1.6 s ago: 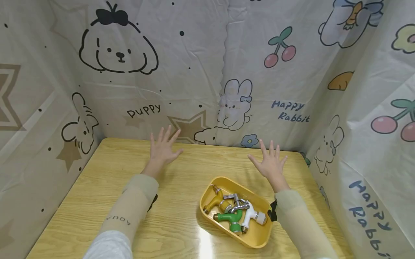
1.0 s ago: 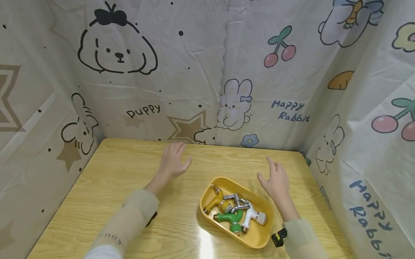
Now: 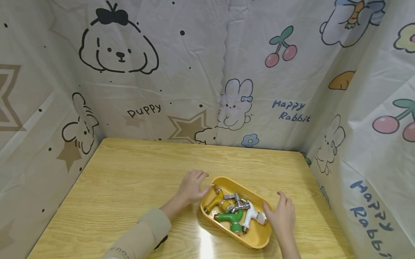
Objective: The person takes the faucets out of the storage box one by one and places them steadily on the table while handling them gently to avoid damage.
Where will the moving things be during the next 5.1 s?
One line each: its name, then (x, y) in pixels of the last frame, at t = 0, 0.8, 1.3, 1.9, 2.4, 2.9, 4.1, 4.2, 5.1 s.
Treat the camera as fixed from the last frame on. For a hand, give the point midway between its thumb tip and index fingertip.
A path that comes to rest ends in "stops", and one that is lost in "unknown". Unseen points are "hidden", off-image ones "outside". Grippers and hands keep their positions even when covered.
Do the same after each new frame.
yellow plastic storage box: (237, 212) (238, 212) (238, 213) (237, 212) (237, 209) (236, 202) (232, 189) (232, 189) (229, 184)
yellow faucet: (217, 200) (217, 200) (217, 200) (217, 200) (217, 199) (216, 195) (212, 188) (213, 187) (210, 183)
green faucet: (232, 219) (232, 219) (232, 219) (232, 219) (233, 217) (233, 210) (231, 197) (231, 196) (229, 192)
left hand: (205, 179) (207, 185) (206, 186) (206, 185) (204, 185) (202, 183) (198, 177) (198, 177) (196, 174)
right hand: (264, 195) (262, 214) (264, 219) (266, 219) (265, 214) (261, 202) (255, 182) (255, 182) (251, 178)

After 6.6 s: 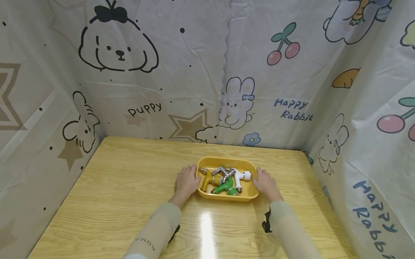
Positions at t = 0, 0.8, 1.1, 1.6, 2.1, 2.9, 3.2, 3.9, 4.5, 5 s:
left hand: (195, 169) (195, 169) (195, 168) (201, 166) (209, 169) (214, 174) (215, 175) (213, 173) stops

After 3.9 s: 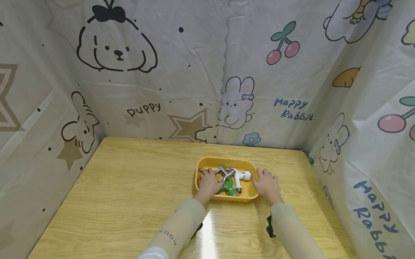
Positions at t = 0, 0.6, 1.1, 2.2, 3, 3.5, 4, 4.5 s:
yellow faucet: (211, 177) (211, 177) (211, 175) (213, 159) (194, 153) (184, 153) (181, 162) (181, 166)
left hand: (212, 173) (212, 173) (214, 170) (215, 157) (196, 150) (187, 152) (184, 159) (186, 163)

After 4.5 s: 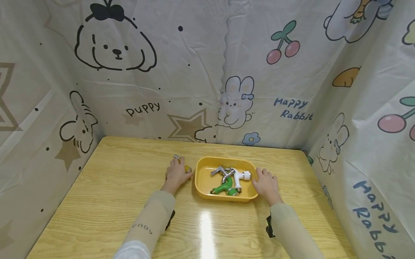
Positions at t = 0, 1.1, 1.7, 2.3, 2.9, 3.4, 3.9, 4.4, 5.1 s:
left hand: (185, 163) (185, 164) (187, 156) (203, 156) (216, 166) (223, 174) (226, 178) (228, 180) (228, 184)

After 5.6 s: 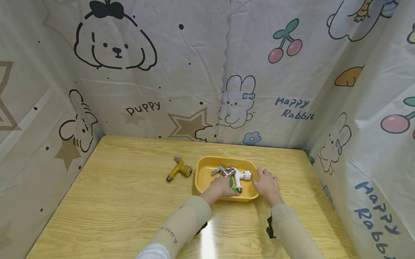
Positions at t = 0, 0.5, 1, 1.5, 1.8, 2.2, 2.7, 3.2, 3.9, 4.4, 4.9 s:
green faucet: (231, 186) (230, 186) (230, 184) (231, 177) (230, 173) (225, 168) (217, 161) (204, 156) (179, 156) (163, 160) (156, 164)
left hand: (228, 185) (229, 185) (229, 182) (229, 175) (227, 171) (223, 166) (216, 159) (202, 153) (180, 154) (164, 158) (158, 162)

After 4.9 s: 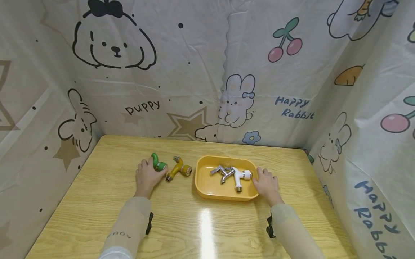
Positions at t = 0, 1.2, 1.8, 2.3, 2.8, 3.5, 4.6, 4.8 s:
left hand: (157, 161) (154, 163) (154, 163) (160, 153) (178, 148) (204, 152) (221, 166) (221, 167)

